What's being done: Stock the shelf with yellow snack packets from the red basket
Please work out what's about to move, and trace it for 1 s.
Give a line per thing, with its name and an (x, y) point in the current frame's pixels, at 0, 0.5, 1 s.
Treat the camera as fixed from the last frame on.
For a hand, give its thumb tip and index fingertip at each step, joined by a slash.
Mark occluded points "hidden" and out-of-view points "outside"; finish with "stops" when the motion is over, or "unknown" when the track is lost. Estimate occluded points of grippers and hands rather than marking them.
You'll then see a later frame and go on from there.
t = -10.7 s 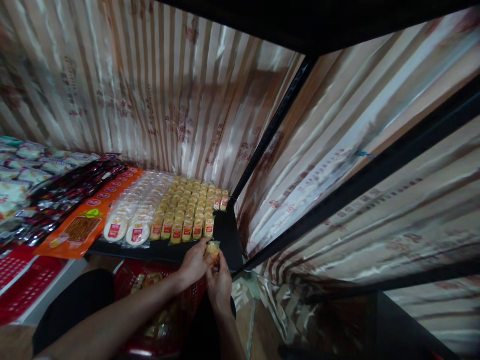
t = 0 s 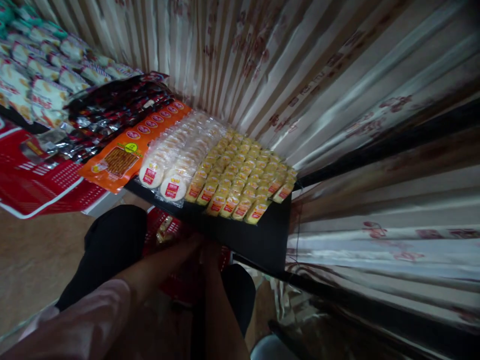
right hand: (201, 238)/(199, 241) (202, 237)/(200, 236) (200, 250)/(200, 238)

